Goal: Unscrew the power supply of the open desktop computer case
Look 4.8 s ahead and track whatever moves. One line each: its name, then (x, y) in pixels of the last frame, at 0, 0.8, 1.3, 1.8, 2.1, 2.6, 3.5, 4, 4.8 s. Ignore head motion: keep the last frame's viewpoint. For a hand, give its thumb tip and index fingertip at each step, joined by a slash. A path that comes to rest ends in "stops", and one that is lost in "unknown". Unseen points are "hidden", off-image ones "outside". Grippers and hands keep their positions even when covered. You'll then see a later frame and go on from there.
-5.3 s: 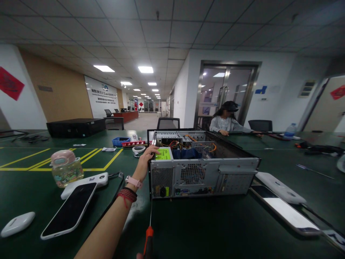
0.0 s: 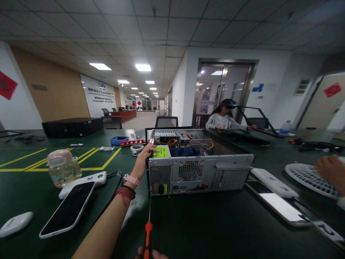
orange and black screwdriver: hidden hidden (152, 226) (176, 225) (177, 227) (178, 230) (178, 229) (180, 229) (181, 226)

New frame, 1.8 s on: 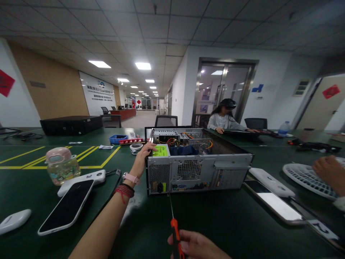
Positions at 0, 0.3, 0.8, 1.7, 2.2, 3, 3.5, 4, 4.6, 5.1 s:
right hand: (183, 247)/(169, 244) (186, 253)/(174, 247) (188, 254)/(175, 251) (188, 256)/(175, 247) (182, 251)/(176, 247) (198, 256)/(178, 254) (194, 252)/(178, 252) outside/(175, 257) outside/(179, 257) outside/(177, 256)

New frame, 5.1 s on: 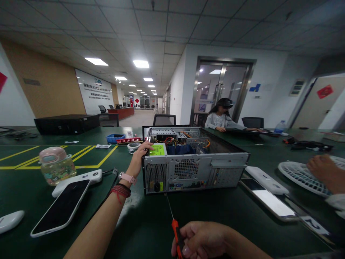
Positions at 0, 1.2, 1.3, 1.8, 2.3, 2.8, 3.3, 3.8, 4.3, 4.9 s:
right hand: (189, 258)/(173, 254) (186, 255)/(178, 250) outside/(177, 251) (192, 252)/(172, 250) (194, 251)/(176, 249) (192, 244)/(181, 248) (195, 249)/(177, 244) (194, 249)/(176, 245) (194, 249)/(174, 249) (193, 248)/(179, 246)

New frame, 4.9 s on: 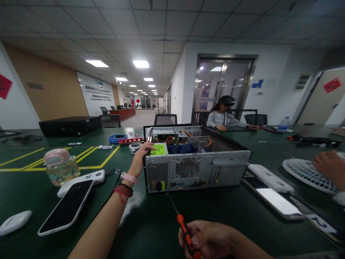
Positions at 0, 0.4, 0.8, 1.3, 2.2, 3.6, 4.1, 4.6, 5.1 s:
orange and black screwdriver: (180, 219) (179, 221) (179, 220) (180, 220) (178, 221) (174, 224) stops
right hand: (195, 246)/(182, 244) (196, 253)/(177, 244) (198, 254)/(182, 249) (196, 250)/(179, 242) (196, 250)/(175, 245) outside/(174, 251) outside/(171, 257) (184, 252)/(175, 249) outside/(170, 257)

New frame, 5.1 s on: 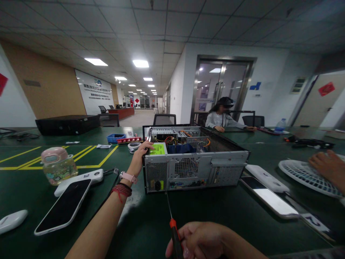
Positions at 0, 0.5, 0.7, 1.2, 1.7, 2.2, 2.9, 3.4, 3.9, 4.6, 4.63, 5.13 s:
right hand: outside/(168, 257) (181, 255)/(173, 249) (179, 257)/(172, 247) (179, 246)/(175, 244) (191, 253)/(169, 243) (185, 240)/(179, 250) (192, 252)/(167, 238) (188, 242)/(180, 245) (188, 242)/(174, 241) (188, 246)/(177, 242) stops

